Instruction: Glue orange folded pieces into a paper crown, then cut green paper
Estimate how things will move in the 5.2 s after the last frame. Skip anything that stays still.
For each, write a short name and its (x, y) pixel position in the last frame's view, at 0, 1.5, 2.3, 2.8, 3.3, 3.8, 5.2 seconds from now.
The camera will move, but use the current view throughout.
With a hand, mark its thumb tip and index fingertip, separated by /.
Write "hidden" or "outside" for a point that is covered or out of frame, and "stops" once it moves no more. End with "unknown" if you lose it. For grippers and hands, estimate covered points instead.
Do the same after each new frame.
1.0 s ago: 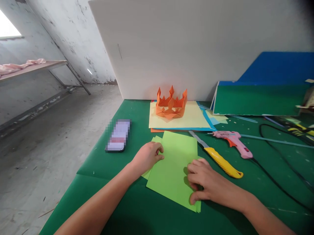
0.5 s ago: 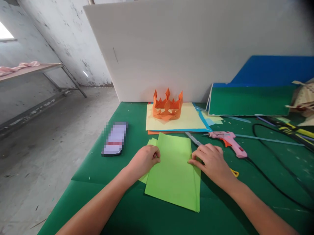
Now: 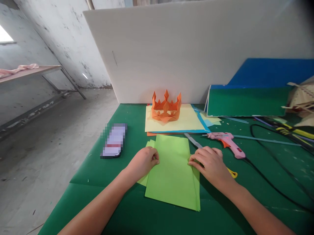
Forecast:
yellow utility knife: (197, 144) (197, 144) (197, 144) (197, 144) (209, 154) (221, 157) (212, 167)
folded green paper sheet: (172, 170) (172, 171) (163, 156) (163, 157) (167, 154) (167, 148) (165, 164)
left hand: (156, 161)/(157, 163) (157, 161)/(157, 163) (149, 151)/(149, 153) (149, 153)/(148, 154) (148, 153)/(153, 152) (150, 154)/(149, 155) (179, 154)/(180, 144)
right hand: (189, 160)/(191, 162) (189, 178)/(187, 163) (183, 168)/(181, 167) (187, 184)/(181, 165) (205, 157)/(206, 147) (219, 160)/(213, 149) (216, 170)/(202, 161)

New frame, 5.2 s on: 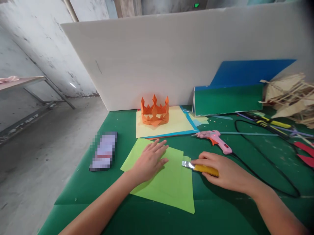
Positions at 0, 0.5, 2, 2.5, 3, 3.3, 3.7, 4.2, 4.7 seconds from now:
yellow utility knife: (201, 168) (200, 168) (188, 169) (187, 168) (180, 170) (180, 172) (175, 170) stops
folded green paper sheet: (155, 171) (154, 178) (153, 180) (153, 182) (155, 182) (155, 183) (154, 183) hidden hidden
left hand: (168, 159)/(169, 148) (174, 177)/(173, 156) (171, 180)/(172, 160) (173, 184)/(175, 162) (163, 175)/(151, 152) stops
right hand: (204, 171)/(191, 163) (204, 173)/(191, 164) (197, 169)/(189, 166) (199, 169)/(189, 163) (194, 170)/(184, 163) (194, 170)/(183, 163) stops

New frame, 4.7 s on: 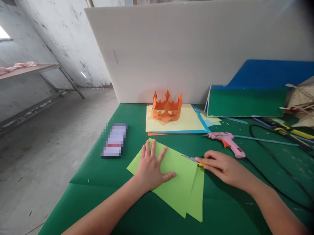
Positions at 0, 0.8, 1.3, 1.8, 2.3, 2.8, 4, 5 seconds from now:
yellow utility knife: (199, 164) (187, 156) (172, 147) (164, 144) (171, 145) (171, 146) (183, 145) (183, 145)
right hand: (205, 166)/(194, 158) (192, 158)/(182, 152) (175, 149)/(168, 145) (166, 145)/(160, 141) (174, 148)/(167, 142) (174, 148)/(166, 143) (171, 168)/(167, 150) (225, 130)/(221, 128)

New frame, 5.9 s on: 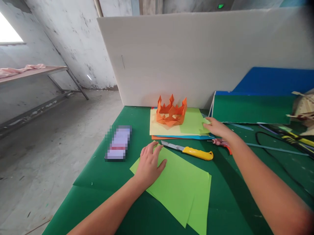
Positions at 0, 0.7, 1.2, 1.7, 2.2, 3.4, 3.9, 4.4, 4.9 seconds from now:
folded green paper sheet: (169, 183) (169, 182) (168, 182) (168, 184) (174, 188) (189, 183) (190, 185) (192, 184) (192, 186)
green paper half sheet: (195, 121) (188, 116) (191, 120) (194, 123) stops
left hand: (164, 159)/(164, 147) (164, 159)/(164, 147) (164, 159)/(162, 147) (170, 171)/(161, 144) (155, 151)/(159, 145) (174, 159)/(171, 146) (187, 170)/(172, 151) (185, 170)/(179, 158) (185, 168)/(184, 173)
right hand: (202, 124)/(205, 118) (194, 111)/(195, 103) (201, 116)/(199, 110) (196, 178)/(189, 163) (194, 177)/(187, 160) (210, 165)/(208, 147) (197, 183)/(194, 159) (196, 172)/(195, 152) (192, 172)/(194, 154)

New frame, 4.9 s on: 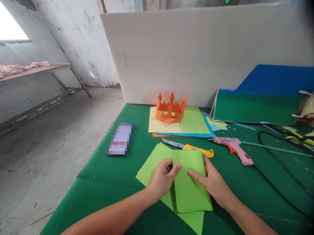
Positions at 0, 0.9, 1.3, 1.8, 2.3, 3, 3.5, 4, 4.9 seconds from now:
folded green paper sheet: (191, 181) (191, 180) (192, 179) (179, 176) (174, 179) stops
left hand: (184, 163)/(183, 168) (184, 164)/(181, 171) (179, 159)/(170, 158) (170, 156)/(169, 156) (166, 156)/(167, 156) (165, 156)/(168, 159) (165, 157)/(168, 161) (165, 164)/(168, 164) (166, 168)/(166, 166)
right hand: (190, 168)/(193, 150) (190, 167)/(193, 149) (191, 166)/(194, 150) (194, 168)/(200, 146) (184, 182)/(173, 168) stops

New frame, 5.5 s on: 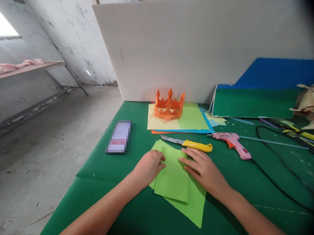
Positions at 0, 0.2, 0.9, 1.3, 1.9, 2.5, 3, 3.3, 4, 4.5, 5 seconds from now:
yellow utility knife: (188, 144) (188, 144) (188, 144) (188, 144) (189, 144) (198, 143) (208, 152) (199, 160) (198, 157) (199, 159) (207, 159)
folded green paper sheet: (172, 175) (172, 175) (173, 175) (173, 175) (176, 172) (168, 151) (166, 156) (166, 157) (168, 160) (170, 162) (170, 163)
flat green paper sheet: (193, 206) (193, 206) (193, 206) (193, 206) (193, 206) (193, 206) (193, 206) (193, 206) (193, 206) (186, 186) (185, 191)
left hand: (163, 164)/(165, 162) (163, 165)/(164, 163) (163, 165)/(164, 162) (162, 164)/(167, 165) (163, 161)/(167, 164) (160, 154)/(159, 155) (160, 149)/(156, 151) (162, 151)/(160, 153) (178, 166)/(177, 149) (177, 170)/(180, 153) (181, 185)/(180, 153)
right hand: (185, 166)/(178, 159) (183, 184)/(185, 177) (186, 157)/(196, 163) (189, 152)/(199, 158) (193, 149)/(195, 146) (205, 150)/(200, 139) (209, 157)/(203, 148) (202, 164)/(196, 155) (201, 161)/(195, 152) (202, 162)/(194, 154) (193, 184)/(181, 174)

